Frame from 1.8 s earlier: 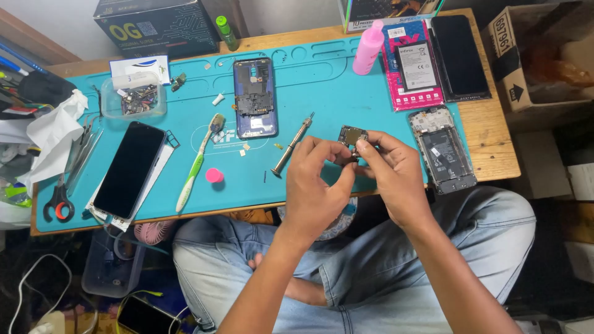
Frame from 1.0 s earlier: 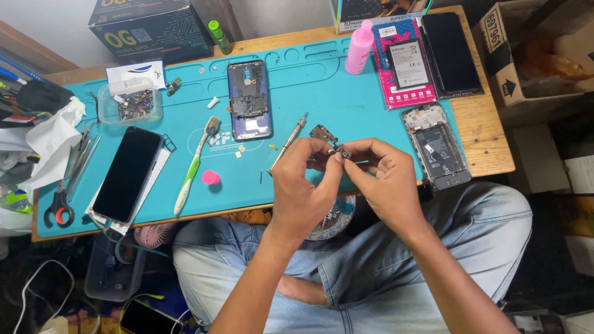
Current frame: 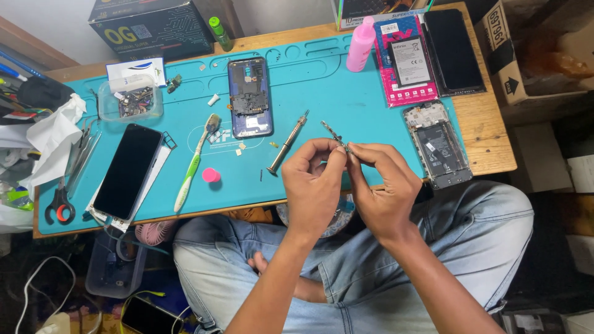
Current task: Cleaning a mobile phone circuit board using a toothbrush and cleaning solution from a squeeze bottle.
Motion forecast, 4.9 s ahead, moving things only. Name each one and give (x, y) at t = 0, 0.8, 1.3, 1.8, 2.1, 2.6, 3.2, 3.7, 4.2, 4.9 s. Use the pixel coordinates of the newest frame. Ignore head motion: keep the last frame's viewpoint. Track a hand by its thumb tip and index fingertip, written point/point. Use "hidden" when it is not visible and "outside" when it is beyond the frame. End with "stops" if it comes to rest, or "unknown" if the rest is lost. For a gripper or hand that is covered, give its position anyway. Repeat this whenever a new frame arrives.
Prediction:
phone circuit board: (335, 137) (385, 121) (404, 124) (379, 130) (373, 133) (374, 140) (393, 126) (384, 134) (373, 140) (376, 140)
small dark and silver phone component: hidden (352, 140) (350, 127) (349, 117) stops
left hand: (338, 150)/(345, 150) (348, 143)/(352, 143) (346, 113)/(348, 108) (376, 142)/(383, 139) (369, 139)/(375, 140) (362, 145)/(366, 142) (349, 128)/(353, 125) (371, 123)/(379, 120) (361, 130)/(362, 131) (367, 133)/(372, 128)
right hand: (353, 151)/(350, 145) (393, 138)/(397, 130) (414, 140)/(416, 131) (393, 140)/(391, 132) (385, 140)/(382, 132) (379, 145)/(376, 139) (412, 133)/(411, 125) (397, 141)/(394, 132) (389, 142)/(384, 133) (391, 141)/(385, 135)

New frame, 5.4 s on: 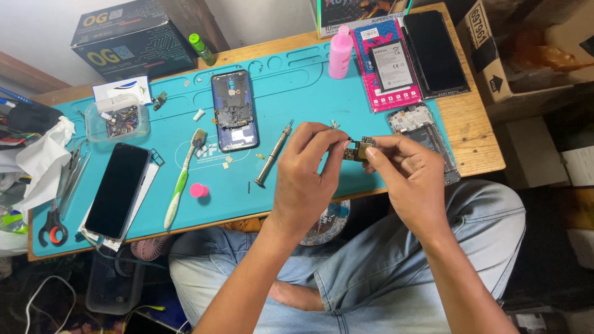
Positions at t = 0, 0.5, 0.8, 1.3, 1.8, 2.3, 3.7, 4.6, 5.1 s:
phone circuit board: (355, 149) (356, 146) (365, 142) (374, 148) (334, 159) (303, 181) stops
metal screwdriver: (275, 154) (275, 154) (275, 154) (275, 154) (275, 154) (275, 154) (280, 83) stops
left hand: (343, 139)/(346, 138) (336, 130)/(339, 132) (326, 118)/(331, 119) (323, 112)/(328, 110) (261, 199)/(264, 197) (249, 238)/(246, 223) (269, 90)/(271, 86) (248, 184)/(242, 183) (237, 163)/(238, 163)
right hand: (370, 151)/(366, 144) (377, 148)/(373, 141) (385, 144)/(383, 139) (394, 152)/(392, 144) (349, 171)/(351, 162) (316, 187)/(314, 177) (331, 146)/(329, 143) (333, 148)/(329, 145) (326, 146)/(324, 146)

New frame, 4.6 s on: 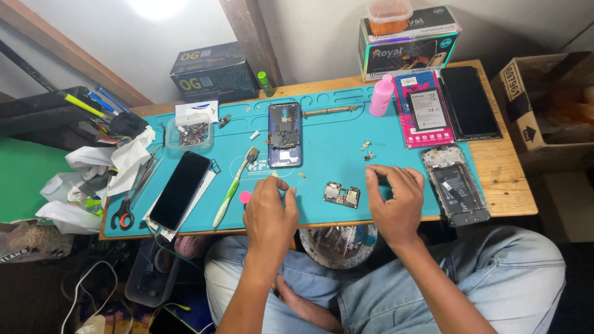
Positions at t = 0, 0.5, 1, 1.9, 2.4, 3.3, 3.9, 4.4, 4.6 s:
pink squeeze bottle: (381, 96) (381, 96) (381, 96) (360, 127) (292, 214) (292, 213) (292, 214) (299, 206) (302, 194)
left hand: (291, 193)/(285, 192) (285, 173)/(285, 174) (492, 284)/(472, 252) (315, 239)/(311, 219) (296, 228)/(281, 207) (298, 226)/(287, 205) (296, 225)/(285, 204) (296, 217)/(290, 193) (296, 204)/(298, 182)
right hand: (370, 169)/(367, 167) (364, 167)/(362, 168) (349, 157)/(357, 165) (352, 135)/(367, 118) (342, 212)/(347, 177) (359, 186)/(359, 193) (348, 208)/(353, 177) (345, 209)/(345, 169) (344, 210)/(348, 169)

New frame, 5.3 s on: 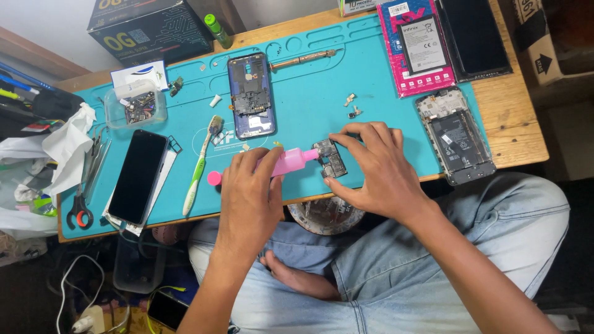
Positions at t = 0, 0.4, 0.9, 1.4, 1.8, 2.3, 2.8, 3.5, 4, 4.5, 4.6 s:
pink squeeze bottle: (286, 162) (288, 160) (285, 161) (263, 162) (264, 162) (264, 162) (264, 162) (174, 97) (182, 103) stops
green and white toothbrush: (201, 164) (201, 164) (201, 164) (201, 164) (198, 162) (179, 170) (143, 174) (143, 174) (163, 175) (259, 217) (273, 215)
pink bottle cap: (214, 178) (214, 178) (214, 178) (214, 178) (214, 178) (211, 173) (183, 130) (186, 131) stops
left hand: (277, 178)/(282, 151) (275, 175)/(285, 149) (280, 172)/(282, 146) (265, 180)/(247, 151) (187, 177)/(184, 166) (211, 182)/(207, 167) (190, 136)/(180, 123) (192, 106)/(164, 94) (200, 177)/(193, 174) (275, 208)/(277, 191) (279, 206)/(285, 191)

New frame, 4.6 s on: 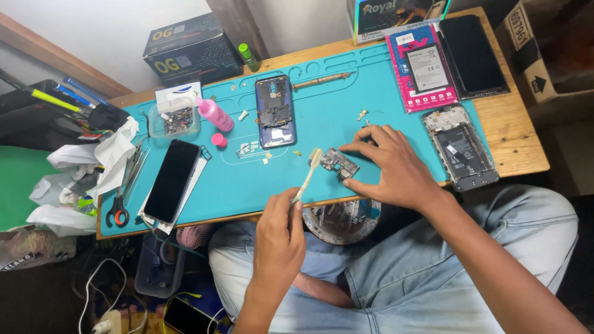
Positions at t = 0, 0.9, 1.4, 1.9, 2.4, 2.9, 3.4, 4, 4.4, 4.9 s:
green and white toothbrush: (302, 189) (325, 175) (316, 190) (302, 184) (293, 181) (303, 184) (320, 189) (304, 174) (303, 168) (302, 180)
left hand: (298, 204)/(303, 192) (303, 201)/(311, 183) (305, 210)/(312, 190) (303, 204)/(310, 187) (295, 200)/(302, 181) (304, 202)/(311, 183) (320, 205)/(326, 188) (304, 187)/(311, 171) (303, 181)/(307, 166) (300, 197)/(306, 181)
right hand: (347, 183)/(340, 150) (348, 177)/(351, 162) (347, 179)/(345, 159) (345, 177)/(346, 161) (346, 175)/(347, 161) (347, 176)/(346, 160) (346, 177)/(346, 160) (345, 175)/(353, 157) (345, 176)/(352, 161) (346, 175)/(354, 162)

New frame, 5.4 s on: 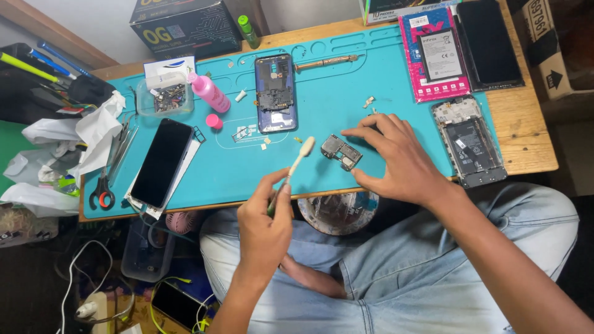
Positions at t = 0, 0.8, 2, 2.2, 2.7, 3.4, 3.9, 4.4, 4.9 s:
pink squeeze bottle: (210, 94) (220, 104) (312, 163) (315, 162) (314, 163) (313, 162) (313, 162) (265, 156) (219, 155)
green and white toothbrush: (289, 175) (198, 107) (316, 171) (321, 172) (323, 175) (325, 176) (327, 177) (248, 160) (202, 157)
left hand: (285, 189)/(292, 175) (233, 110)/(212, 98) (309, 175)/(321, 150) (310, 177)/(322, 151) (308, 180)/(321, 153) (310, 182)/(322, 152) (311, 182)/(323, 152) (267, 168)/(260, 146) (223, 168)/(204, 147)

